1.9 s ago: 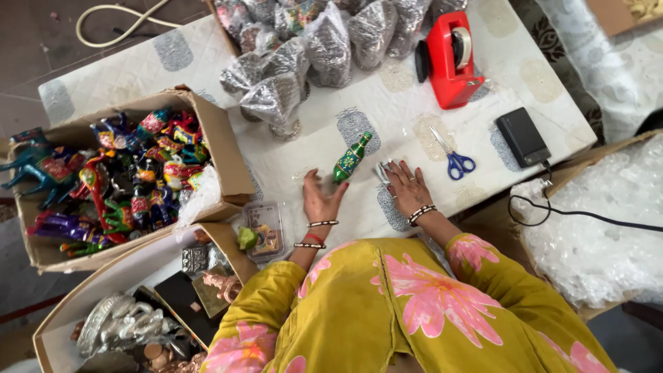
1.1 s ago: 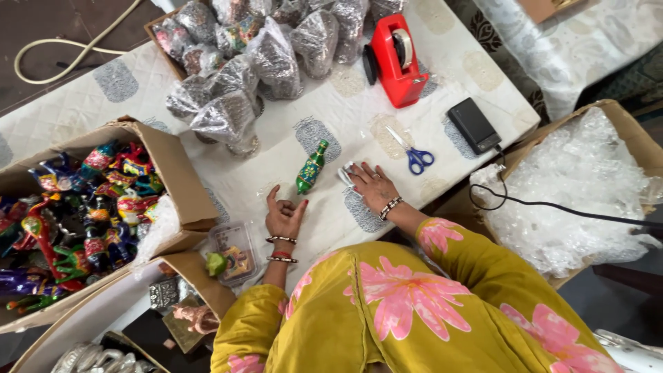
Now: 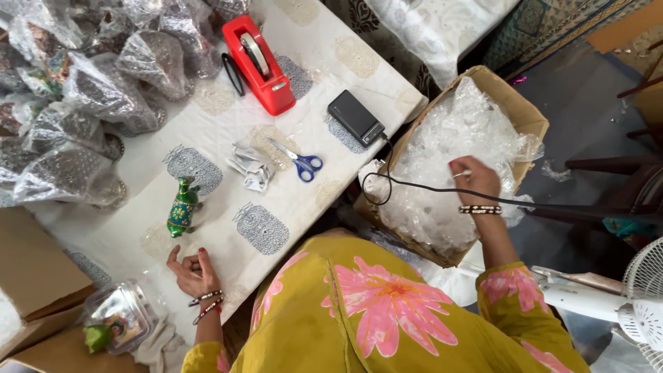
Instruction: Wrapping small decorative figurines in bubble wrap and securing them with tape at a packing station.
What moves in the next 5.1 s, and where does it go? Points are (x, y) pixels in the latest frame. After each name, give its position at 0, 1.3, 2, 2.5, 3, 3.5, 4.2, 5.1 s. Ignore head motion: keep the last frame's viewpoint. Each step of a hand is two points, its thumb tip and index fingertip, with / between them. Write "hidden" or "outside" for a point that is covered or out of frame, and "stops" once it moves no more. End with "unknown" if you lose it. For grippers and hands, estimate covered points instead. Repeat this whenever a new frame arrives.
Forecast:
heap of bubble wrap scraps: (451, 166) (450, 166) (454, 162) (452, 161) (451, 169) (454, 166) (453, 171) (474, 163)
left hand: (203, 250)/(177, 246) (212, 245)/(210, 249) (213, 239)/(211, 243) (213, 238)/(211, 242) (209, 240)/(206, 243) (208, 242)/(207, 245) (209, 244)/(206, 247) (382, 252)/(394, 237)
right hand: (451, 166)/(455, 164) (455, 112)/(467, 108) (562, 108)/(558, 107) (475, 104)/(480, 97) (428, 146)/(440, 138) (473, 192)/(494, 150) (483, 159)/(497, 149) (397, 220)/(398, 208)

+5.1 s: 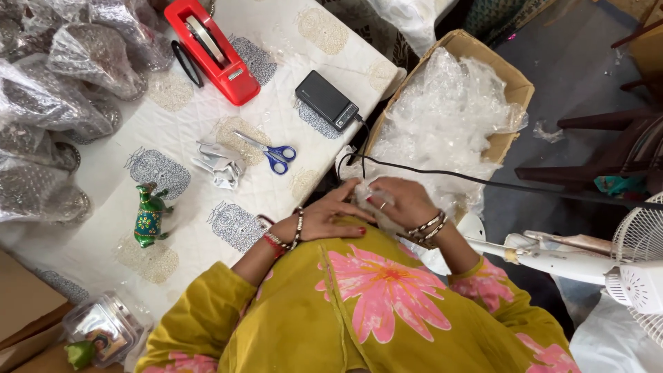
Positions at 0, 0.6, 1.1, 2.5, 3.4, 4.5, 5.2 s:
left hand: (358, 237)/(370, 220) (344, 205)/(352, 195) (334, 202)/(346, 190) (380, 204)/(378, 184) (364, 198)/(374, 189) (391, 210)/(392, 192) (366, 181)/(372, 165)
right hand: (372, 201)/(372, 189) (443, 187)/(443, 167) (414, 177)/(421, 166) (406, 190)/(403, 173) (418, 179)/(421, 161) (468, 150)/(477, 155) (425, 176)/(437, 164)

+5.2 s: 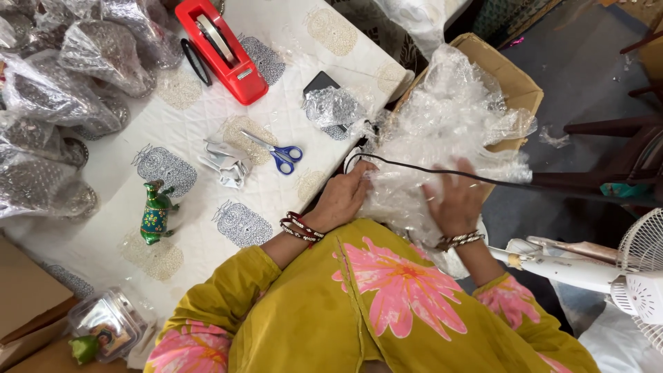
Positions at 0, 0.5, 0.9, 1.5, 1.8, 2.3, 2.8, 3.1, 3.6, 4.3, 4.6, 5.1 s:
heap of bubble wrap scraps: (443, 130) (453, 135) (450, 129) (454, 119) (452, 118) (442, 123) (446, 133) (427, 143) stops
crumpled bubble wrap strip: hidden hidden hidden (434, 207) (397, 189) (338, 198) (290, 220) (244, 195) (244, 213) (234, 210) (240, 202) (258, 212)
left hand: (366, 183)/(372, 167) (394, 206)/(403, 176) (405, 219)/(424, 189) (412, 234)/(415, 172) (381, 199)/(375, 172) (310, 212)/(317, 197) (259, 233)/(265, 217) (225, 216)/(204, 176) (215, 231)/(214, 198) (203, 231)/(191, 214) (177, 214)/(178, 209) (233, 235)/(235, 219)
right hand: (426, 180)/(438, 167) (521, 154)/(525, 150) (459, 189)/(459, 185) (485, 191)/(488, 188) (411, 212)/(430, 193) (418, 172)/(414, 170) (468, 153)/(468, 146) (442, 144)/(447, 128) (276, 225)/(263, 178) (277, 173)/(290, 183) (295, 161)/(302, 174) (287, 153)/(281, 166)

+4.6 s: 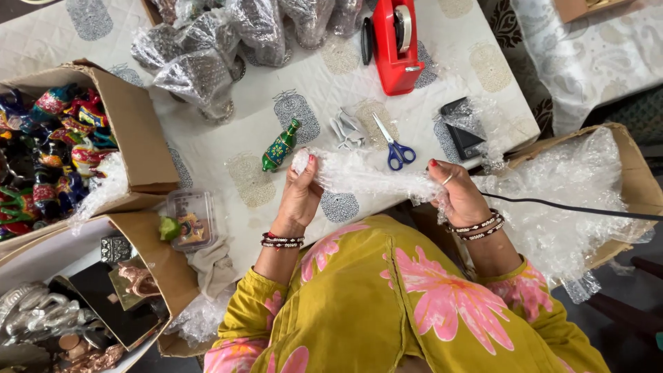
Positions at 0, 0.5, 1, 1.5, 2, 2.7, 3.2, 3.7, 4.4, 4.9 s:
crumpled bubble wrap strip: (368, 176) (388, 191) (388, 181) (390, 177) (412, 145) (377, 190) (381, 167) (367, 177) (359, 173) (361, 185)
left hand: (313, 160)/(314, 157) (354, 201)/(358, 188) (349, 187)/(366, 162) (336, 183)/(332, 172) (259, 167)/(253, 169) (336, 160)/(342, 171) (338, 162)/(333, 146) (301, 147)/(308, 147) (302, 148)/(277, 126) (349, 164)/(354, 167)
right hand: (433, 164)/(432, 178) (448, 154)/(432, 162) (417, 174)/(416, 159) (433, 157)/(428, 164) (481, 138)/(467, 134) (406, 185)/(415, 193) (427, 157)/(424, 160) (424, 174)/(424, 181) (417, 171)/(415, 163) (381, 193)/(383, 181)

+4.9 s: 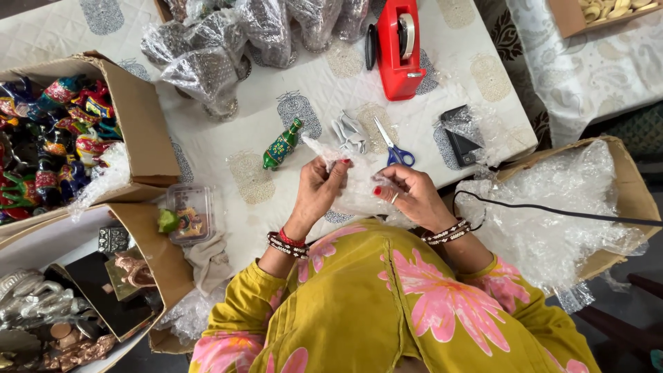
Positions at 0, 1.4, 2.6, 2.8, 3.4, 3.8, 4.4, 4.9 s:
heap of bubble wrap scraps: (549, 212) (549, 212) (549, 212) (549, 212) (549, 212) (569, 212) (565, 215) (550, 212)
crumpled bubble wrap strip: (357, 184) (382, 181) (376, 182) (377, 198) (604, 230) hidden hidden hidden
left hand: (346, 163)/(351, 166) (362, 201)/(357, 184) (364, 201)/(354, 196) (375, 214)/(380, 209) (337, 205)/(335, 189) (336, 199)/(334, 187) (328, 190)/(327, 188) (329, 187)/(327, 185)
right hand: (377, 193)/(379, 181) (401, 163)/(399, 162) (383, 207)/(388, 159) (386, 223)/(379, 183) (640, 252)/(635, 232) (473, 242)/(523, 203) (609, 238)/(615, 221) (540, 224)/(560, 202)

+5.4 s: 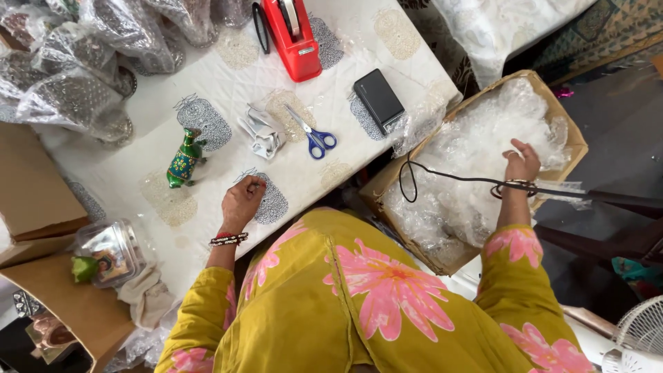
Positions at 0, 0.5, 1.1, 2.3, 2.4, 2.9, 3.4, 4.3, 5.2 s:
heap of bubble wrap scraps: (487, 155) (494, 157) (502, 164) (501, 161) (500, 162) (491, 163) (492, 163) (500, 157) (500, 157)
crumpled bubble wrap piece: hidden hidden hidden hidden hidden hidden hidden (429, 208) (344, 166)
left hand: (264, 187)/(262, 185) (264, 186)/(263, 184) (263, 186)/(262, 183) (262, 183)/(261, 183) (262, 182)/(261, 182) (263, 181)/(261, 182) (263, 180)/(263, 182) (265, 179)/(266, 180) (331, 189)/(336, 171)
right hand: (506, 153)/(511, 143) (449, 165)/(451, 154) (409, 193)/(417, 187) (439, 188)/(463, 194) (447, 191)/(470, 197) (512, 181)/(517, 186) (452, 206)/(469, 189) (461, 202)/(464, 186) (430, 220)/(432, 202)

